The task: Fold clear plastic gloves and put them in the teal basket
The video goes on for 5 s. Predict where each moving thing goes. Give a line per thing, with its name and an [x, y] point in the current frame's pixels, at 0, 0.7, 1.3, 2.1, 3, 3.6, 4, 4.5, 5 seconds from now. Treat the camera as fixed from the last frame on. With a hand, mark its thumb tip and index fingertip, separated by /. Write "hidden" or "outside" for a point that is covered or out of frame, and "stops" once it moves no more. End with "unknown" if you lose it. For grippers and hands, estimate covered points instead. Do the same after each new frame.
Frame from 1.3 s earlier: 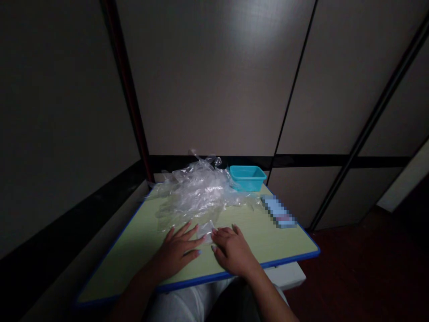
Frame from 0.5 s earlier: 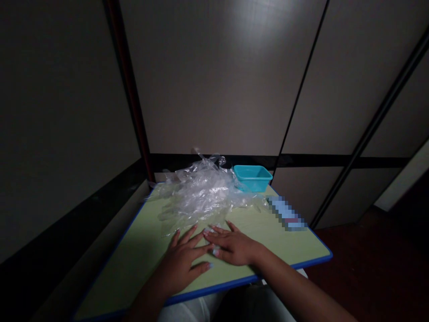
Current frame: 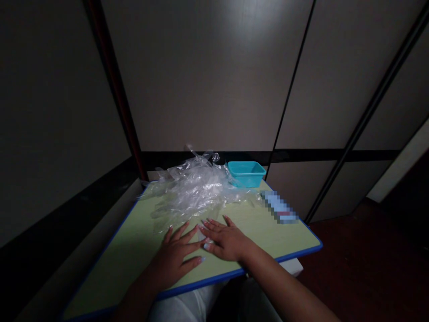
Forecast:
folded clear plastic glove: [201, 236] [206, 235] [206, 236] [209, 234] [208, 238] stops
left hand: [201, 260]/[206, 242] [198, 254]/[202, 229] [199, 258]/[206, 239] [199, 258]/[206, 242] [199, 260]/[208, 246] [199, 261]/[206, 235] [199, 261]/[206, 240] [200, 257]/[204, 235] [199, 254]/[200, 230]

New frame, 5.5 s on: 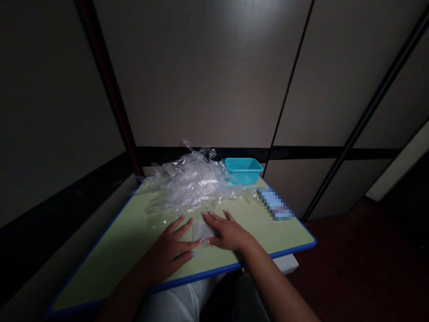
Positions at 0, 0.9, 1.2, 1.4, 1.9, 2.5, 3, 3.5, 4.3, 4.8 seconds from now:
left hand: [190, 255]/[200, 241] [190, 254]/[199, 242] [189, 254]/[199, 242] [189, 254]/[199, 242] [191, 254]/[201, 243] [191, 253]/[201, 243] [190, 253]/[201, 242] [190, 256]/[200, 236] [190, 256]/[198, 234] [190, 254]/[197, 232]

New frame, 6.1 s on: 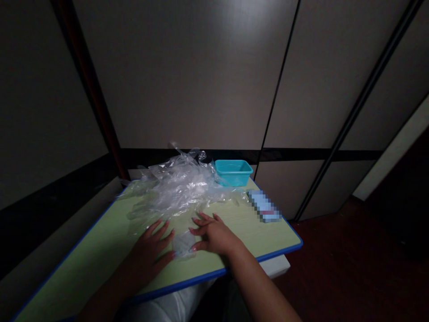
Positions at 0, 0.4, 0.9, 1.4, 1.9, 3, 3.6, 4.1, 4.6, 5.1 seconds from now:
folded clear plastic glove: [184, 245] [191, 242] [186, 243] [188, 243] [187, 242] [179, 244] [182, 244] [182, 247] [187, 244] [193, 243]
left hand: [172, 254]/[176, 235] [186, 241]/[191, 227] [173, 247]/[175, 231] [182, 263]/[192, 248] [180, 262]/[190, 251] [182, 263]/[186, 257] [177, 266]/[182, 252] [178, 265]/[183, 252] [177, 258]/[183, 238] [190, 256]/[194, 237]
right hand: [191, 254]/[188, 232] [192, 251]/[189, 231] [192, 251]/[190, 230] [193, 249]/[190, 231] [195, 246]/[190, 231] [183, 258]/[175, 239] [180, 265]/[175, 232] [188, 276]/[179, 242] [194, 291]/[183, 256] [194, 288]/[185, 257]

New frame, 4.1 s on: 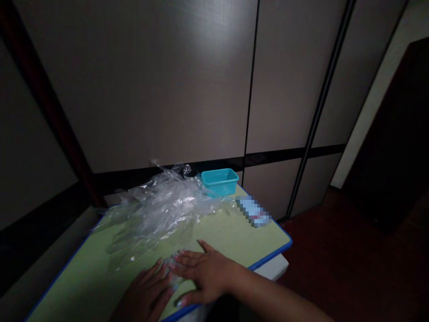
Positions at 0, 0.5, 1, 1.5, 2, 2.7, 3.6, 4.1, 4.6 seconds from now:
folded clear plastic glove: [174, 271] [179, 267] [186, 264] stops
left hand: [172, 293]/[176, 277] [170, 285]/[175, 261] [184, 279]/[187, 257] stops
right hand: [184, 303]/[170, 267] [192, 318]/[176, 281] [192, 315]/[178, 282] [192, 307]/[182, 278] [191, 297]/[185, 271] [192, 295]/[187, 273] [196, 282]/[188, 267] stops

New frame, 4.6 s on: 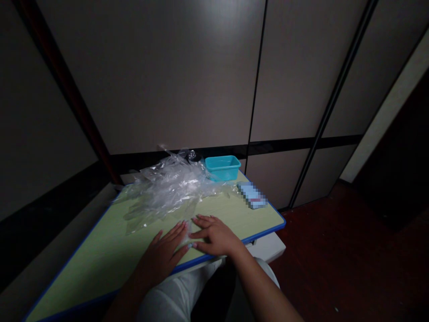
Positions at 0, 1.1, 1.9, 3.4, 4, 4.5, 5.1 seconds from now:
left hand: [186, 247]/[189, 228] [182, 251]/[188, 238] [184, 256]/[191, 244] [186, 255]/[194, 241] [186, 253]/[190, 230] [191, 254]/[196, 229] [194, 248]/[196, 227]
right hand: [194, 249]/[188, 237] [194, 249]/[187, 237] [190, 242]/[187, 229] [193, 239]/[185, 224] [192, 240]/[189, 220] [190, 242]/[190, 221] [191, 244]/[190, 219]

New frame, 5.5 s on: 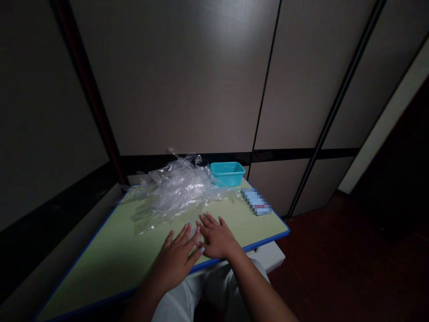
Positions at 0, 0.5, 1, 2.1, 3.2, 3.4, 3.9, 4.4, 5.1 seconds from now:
folded clear plastic glove: [198, 236] [195, 236] [189, 237] [191, 238] [191, 242] [191, 240] [192, 216] [214, 195] [243, 192]
left hand: [201, 252]/[201, 232] [200, 252]/[200, 233] [179, 239]/[183, 227] [182, 244]/[178, 229] [180, 243]/[180, 232] [180, 235]/[182, 233] [190, 217]/[193, 217] [214, 194]/[215, 196] [218, 163]/[215, 165]
right hand: [198, 247]/[197, 223] [198, 247]/[197, 223] [196, 250]/[191, 227] [201, 232]/[198, 224] [190, 233]/[192, 234] [188, 229]/[193, 231] [196, 207]/[192, 210] [220, 189]/[217, 196] [250, 187]/[248, 194]

